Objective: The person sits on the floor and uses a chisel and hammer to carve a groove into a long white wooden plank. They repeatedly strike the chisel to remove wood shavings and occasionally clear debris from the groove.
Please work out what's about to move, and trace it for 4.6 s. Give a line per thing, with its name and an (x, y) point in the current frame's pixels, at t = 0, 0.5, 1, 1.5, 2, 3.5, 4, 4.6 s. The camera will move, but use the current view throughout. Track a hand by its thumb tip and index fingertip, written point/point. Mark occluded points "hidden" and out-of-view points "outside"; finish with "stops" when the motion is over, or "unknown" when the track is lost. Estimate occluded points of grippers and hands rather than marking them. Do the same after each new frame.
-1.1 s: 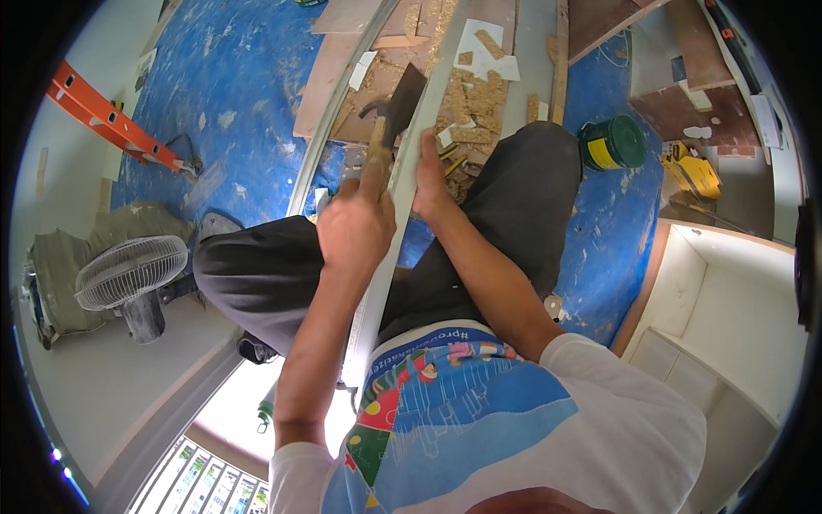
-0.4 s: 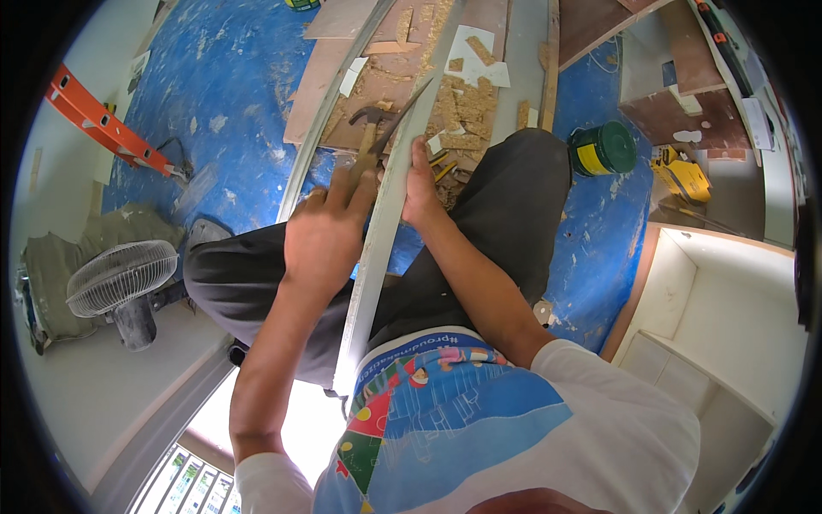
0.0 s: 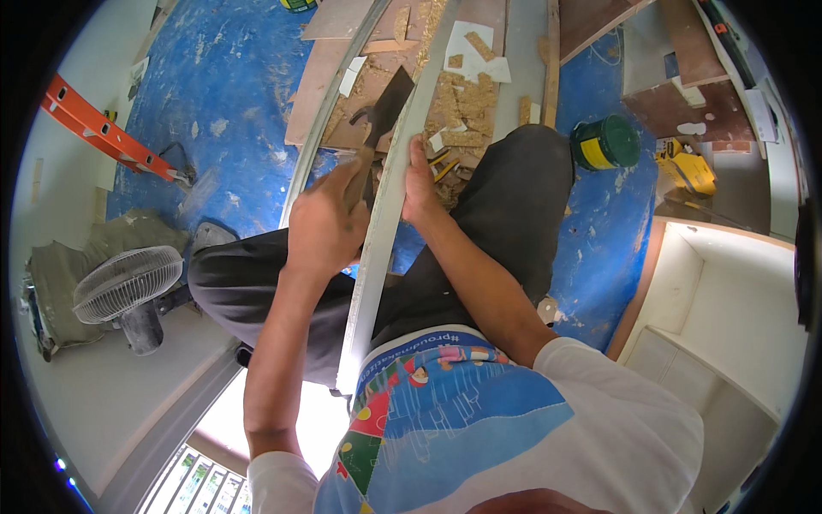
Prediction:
wide-blade chisel with wooden handle: (370, 141) (377, 160) (378, 156) (377, 149) (375, 162) (381, 153) (387, 128) (384, 138)
left hand: (355, 199)/(355, 160) (377, 220)/(360, 187) (379, 216)/(362, 183) (379, 206)/(360, 177) (377, 221)/(359, 194) (385, 208)/(367, 178) (387, 196)/(374, 165) (388, 195)/(373, 164)
right hand: (423, 132)/(387, 142) (413, 132)/(383, 146) (409, 133)/(381, 149) stops

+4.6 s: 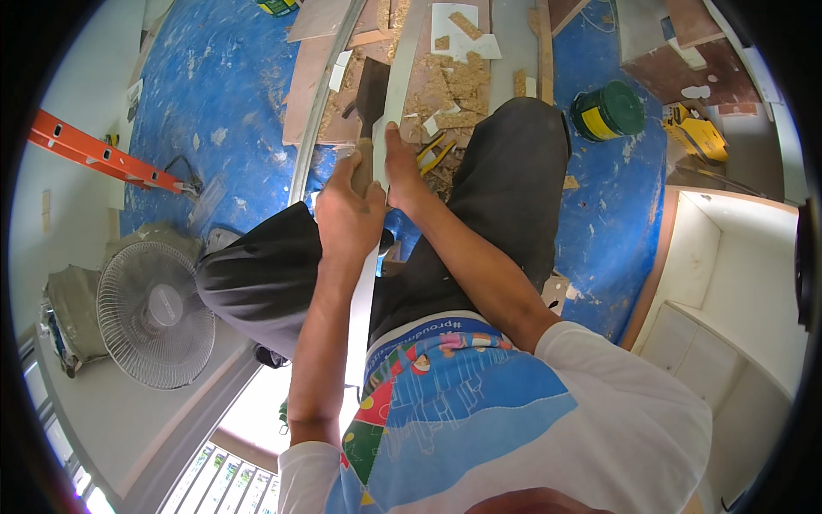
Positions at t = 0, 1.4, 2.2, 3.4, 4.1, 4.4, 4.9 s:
left hand: (376, 187)/(359, 157) (376, 199)/(359, 169) (369, 200)/(355, 168) (358, 194)/(354, 159) (361, 196)/(355, 159) (367, 190)/(349, 159) (372, 185)/(354, 161)

